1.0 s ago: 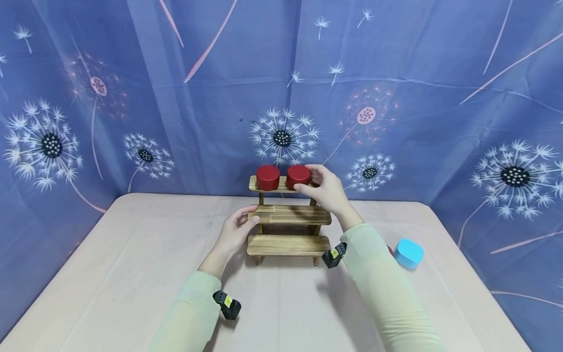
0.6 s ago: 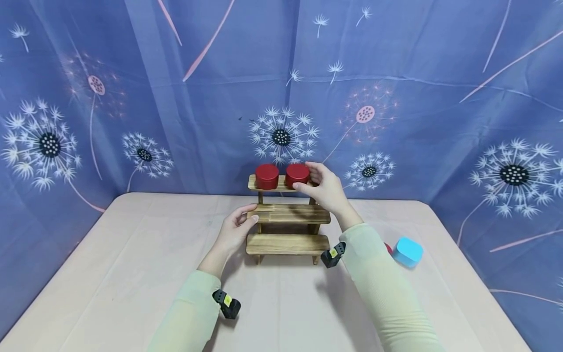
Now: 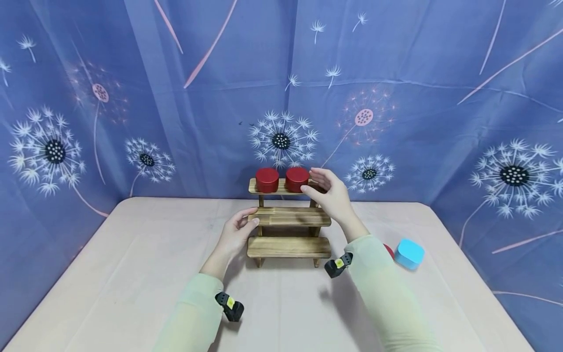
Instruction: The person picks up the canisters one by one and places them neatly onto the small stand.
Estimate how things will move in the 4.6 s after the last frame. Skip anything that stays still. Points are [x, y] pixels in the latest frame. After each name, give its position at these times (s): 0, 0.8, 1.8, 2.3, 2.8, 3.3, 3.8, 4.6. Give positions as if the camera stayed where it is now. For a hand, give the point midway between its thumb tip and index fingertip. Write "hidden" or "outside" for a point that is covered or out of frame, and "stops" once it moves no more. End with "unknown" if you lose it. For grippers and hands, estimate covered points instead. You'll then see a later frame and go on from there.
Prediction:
right hand: [310, 178] [321, 189] [339, 203] [348, 211] [358, 215] [367, 221] [373, 229] [380, 248]

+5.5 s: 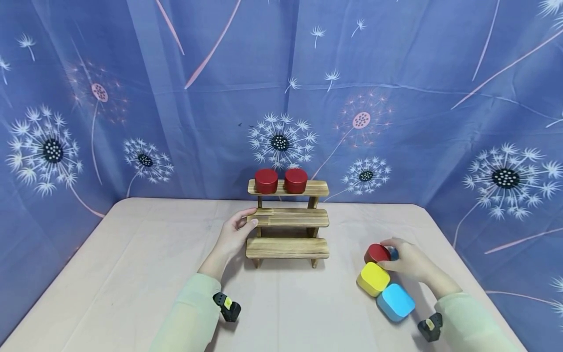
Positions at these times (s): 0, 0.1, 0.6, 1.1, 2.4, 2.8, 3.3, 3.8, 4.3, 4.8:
red round canister: [377, 255] [378, 255] [378, 254] [381, 245] [368, 229] [366, 225] [364, 219] [360, 216] [354, 210] [343, 204]
right hand: [382, 255] [383, 256] [383, 252] [383, 243] [374, 226] [372, 221] [368, 214] [366, 211] [359, 205] [349, 203]

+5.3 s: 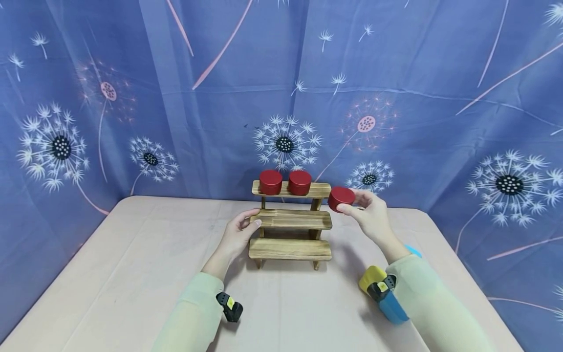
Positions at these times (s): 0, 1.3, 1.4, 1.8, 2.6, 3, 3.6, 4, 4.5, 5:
red round canister: [342, 199] [331, 187] [331, 187] [328, 185] stops
right hand: [346, 199] [336, 185] [335, 185] [335, 183] [334, 187] [333, 188] [345, 196] [349, 205] [354, 215] [358, 228]

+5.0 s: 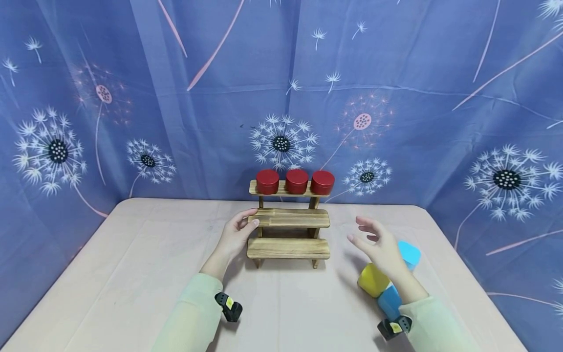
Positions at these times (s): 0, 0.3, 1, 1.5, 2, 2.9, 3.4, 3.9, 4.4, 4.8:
yellow square canister: [373, 281] [373, 281] [373, 281] [373, 281] [373, 281] [371, 279] [369, 278] [365, 271] [359, 260] [356, 253]
right hand: [356, 226] [358, 235] [364, 248] [369, 256] [371, 262] [371, 272] [371, 273] [369, 266] [363, 255] [360, 248]

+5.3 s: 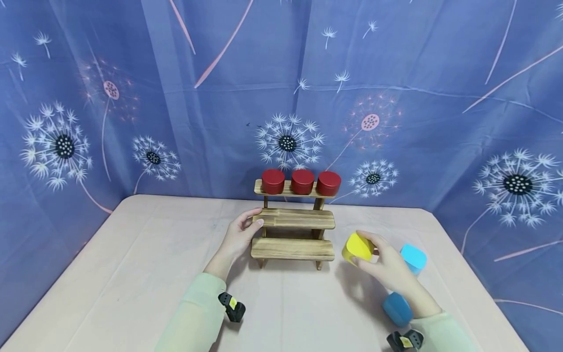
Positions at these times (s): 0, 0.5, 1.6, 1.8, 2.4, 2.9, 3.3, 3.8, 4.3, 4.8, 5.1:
yellow square canister: [358, 249] [350, 242] [330, 232] [327, 230] [318, 227] [311, 220] [303, 217] [293, 217] [285, 216] stops
right hand: [358, 244] [349, 238] [329, 227] [326, 226] [318, 223] [312, 217] [305, 214] [296, 214] [288, 213] stops

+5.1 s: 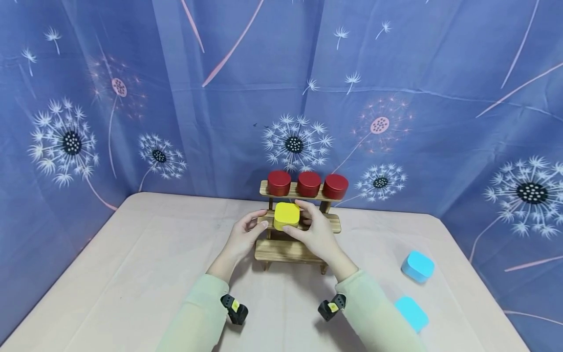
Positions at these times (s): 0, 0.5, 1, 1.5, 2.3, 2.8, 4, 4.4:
right hand: [292, 214] [296, 217] [294, 217] [295, 218] [310, 228] [329, 242] [377, 259] [390, 267]

